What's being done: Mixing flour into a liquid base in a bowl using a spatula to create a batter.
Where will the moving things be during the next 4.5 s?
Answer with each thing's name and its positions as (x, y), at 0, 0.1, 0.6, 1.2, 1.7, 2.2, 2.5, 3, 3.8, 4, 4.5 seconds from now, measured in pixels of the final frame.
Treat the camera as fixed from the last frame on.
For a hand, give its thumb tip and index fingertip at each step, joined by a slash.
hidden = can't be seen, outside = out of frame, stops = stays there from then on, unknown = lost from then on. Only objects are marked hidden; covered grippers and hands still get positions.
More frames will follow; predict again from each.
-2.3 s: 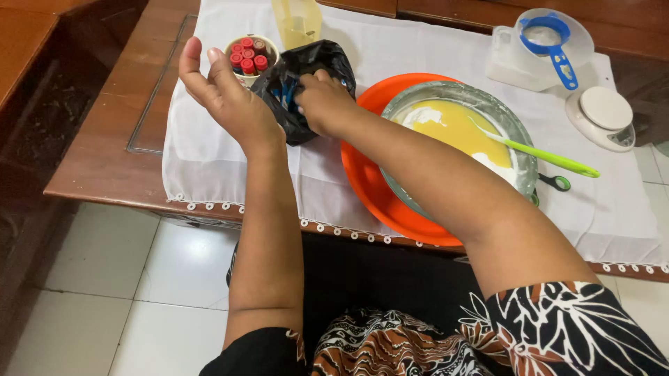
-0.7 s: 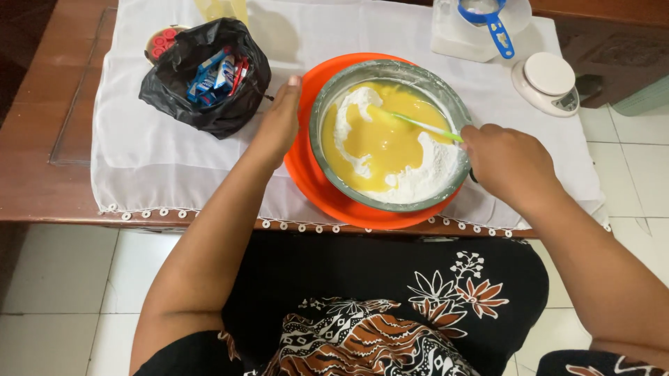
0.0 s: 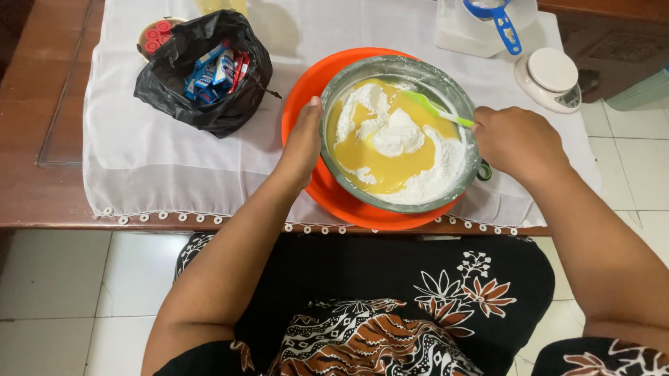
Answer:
green spatula: (452, 117) (449, 124) (437, 144) (443, 136) (459, 108) (461, 152) (446, 151) (445, 154) (465, 120) (476, 148) (460, 151)
left hand: (314, 100)/(322, 98) (316, 100)/(323, 97) (311, 99)/(327, 102) (308, 93)/(328, 102) (278, 98)/(313, 138) (315, 130)/(329, 142) (298, 110)/(322, 130) (292, 74)/(328, 106) (271, 104)/(318, 136) (282, 122)/(327, 149) (300, 112)/(328, 130)
right hand: (486, 127)/(483, 136) (479, 131)/(472, 141) (489, 168)/(489, 165) (481, 150)/(487, 153) (518, 134)/(510, 130) (479, 152)/(478, 159) (482, 172)/(483, 175) (475, 163)/(481, 178) (512, 145)/(502, 139) (501, 160)/(489, 162) (478, 165)/(481, 171)

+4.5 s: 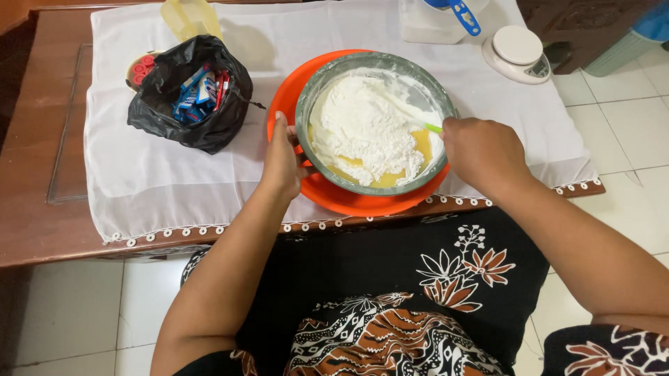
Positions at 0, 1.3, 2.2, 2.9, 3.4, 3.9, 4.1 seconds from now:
green spatula: (426, 125) (394, 72) (437, 124) (431, 136) (418, 113) (422, 72) (427, 93)
gray mixing bowl: (376, 123) (370, 122) (378, 125) (379, 122) (376, 124) (360, 111) (363, 111)
left hand: (278, 115)/(308, 129) (262, 82)/(298, 114) (266, 120)/(314, 142) (264, 88)/(307, 112) (259, 79)/(306, 111) (258, 119)/(297, 117) (271, 121)/(308, 150)
right hand: (450, 138)/(456, 144) (444, 78)/(438, 76) (452, 122)/(457, 134) (476, 146)/(474, 146) (442, 118)/(452, 126) (482, 94)/(468, 92) (455, 104)/(459, 109)

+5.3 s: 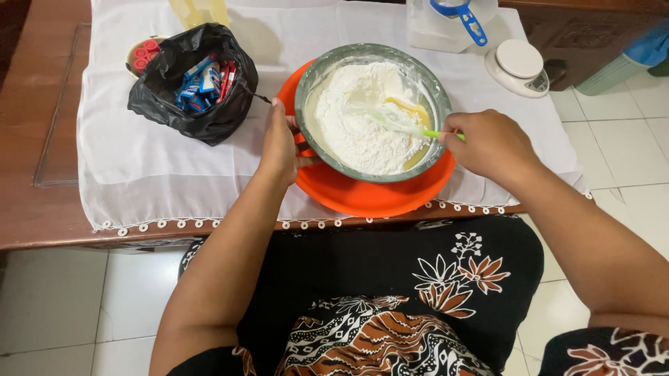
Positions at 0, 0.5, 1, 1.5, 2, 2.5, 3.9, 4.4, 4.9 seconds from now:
green spatula: (418, 131) (423, 89) (418, 76) (447, 131) (434, 132) (431, 137) (447, 130) (434, 133) (427, 142)
left hand: (273, 100)/(299, 125) (269, 96)/(297, 122) (255, 90)/(294, 121) (281, 112)/(326, 134) (284, 102)/(311, 123) (270, 95)/(304, 121) (265, 117)/(316, 135) (290, 110)/(318, 127) (276, 93)/(306, 123)
right hand: (445, 137)/(450, 147) (459, 95)/(469, 102) (476, 91)/(465, 94) (467, 135)/(468, 147) (457, 146)/(461, 151) (478, 150)/(474, 151) (461, 139)/(467, 149) (461, 148)/(465, 152) (458, 150)/(458, 153)

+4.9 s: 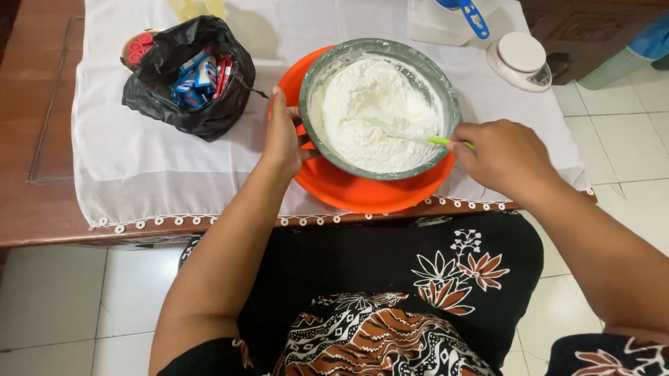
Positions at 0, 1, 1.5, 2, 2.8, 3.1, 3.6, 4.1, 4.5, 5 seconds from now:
green spatula: (426, 138) (425, 75) (441, 124) (431, 134) (426, 112) (434, 80) (444, 121) (433, 126) (432, 124) (427, 103)
left hand: (273, 88)/(303, 119) (252, 81)/(302, 117) (292, 108)/(321, 122) (288, 96)/(315, 115) (271, 79)/(303, 109) (269, 74)/(302, 106) (257, 109)/(308, 126) (295, 101)/(308, 112) (264, 76)/(300, 105) (267, 91)/(310, 120)
right hand: (458, 146)/(458, 149) (482, 88)/(472, 89) (460, 123)/(463, 137) (463, 152)/(464, 154) (450, 113)/(458, 125) (490, 91)/(486, 93) (465, 134)/(472, 149) (450, 137)/(460, 143) (475, 133)/(475, 140) (461, 100)/(471, 112)

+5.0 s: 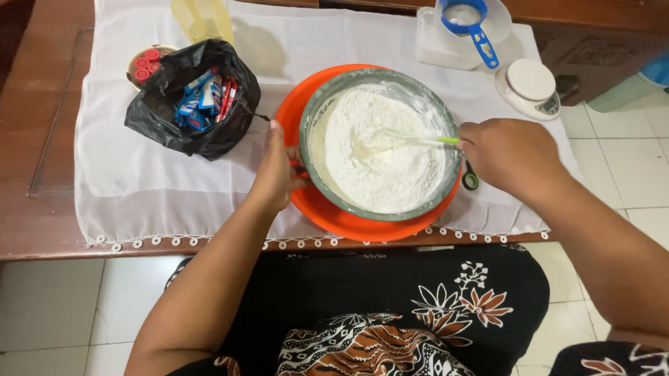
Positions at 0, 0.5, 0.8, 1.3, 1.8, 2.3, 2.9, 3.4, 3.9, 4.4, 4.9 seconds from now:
green spatula: (433, 141) (402, 88) (433, 104) (439, 155) (436, 170) (431, 165) (445, 111) (446, 157) (437, 156) (429, 151) (412, 87)
left hand: (270, 123)/(313, 151) (260, 106)/(303, 133) (257, 109)/(300, 138) (263, 146)/(316, 168) (277, 123)/(315, 145) (277, 103)/(314, 128) (253, 131)/(299, 158) (289, 136)/(326, 150) (282, 126)/(304, 153) (273, 118)/(306, 145) (264, 109)/(302, 136)
right hand: (468, 142)/(477, 153) (452, 95)/(431, 91) (482, 116)/(470, 113) (455, 159)/(457, 169) (474, 188)/(466, 183) (455, 169)/(452, 173) (502, 136)/(489, 131) (464, 160)/(465, 169) (482, 179)/(473, 170) (457, 155)/(462, 171) (467, 100)/(456, 97)

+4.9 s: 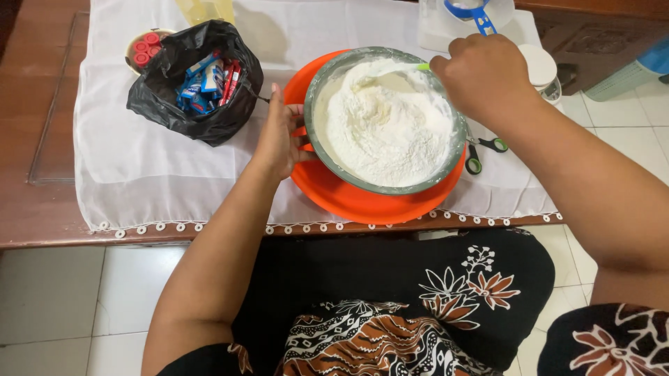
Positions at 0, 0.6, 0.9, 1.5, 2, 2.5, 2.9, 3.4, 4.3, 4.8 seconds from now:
green spatula: (418, 67) (463, 136) (451, 138) (454, 148) (437, 139) (455, 102) (456, 143) (441, 139) (446, 90) (437, 66)
gray mixing bowl: (386, 120) (391, 129) (395, 132) (398, 130) (394, 130) (390, 125) (393, 125) (392, 126) stops
left hand: (272, 86)/(309, 116) (259, 120)/(314, 139) (300, 125)/(338, 143) (293, 106)/(322, 132) (288, 88)/(318, 119) (268, 112)/(313, 137) (310, 120)/(332, 131) (294, 112)/(320, 138) (274, 90)/(313, 119) (261, 89)/(310, 119)
right hand: (473, 80)/(462, 77) (499, 149)/(483, 159) (471, 142)/(472, 153) (502, 169)/(493, 169) (463, 140)/(463, 156) (516, 132)/(505, 130) (473, 144)/(475, 159) (481, 161)/(481, 164) (493, 94)/(491, 100) (495, 77)/(483, 74)

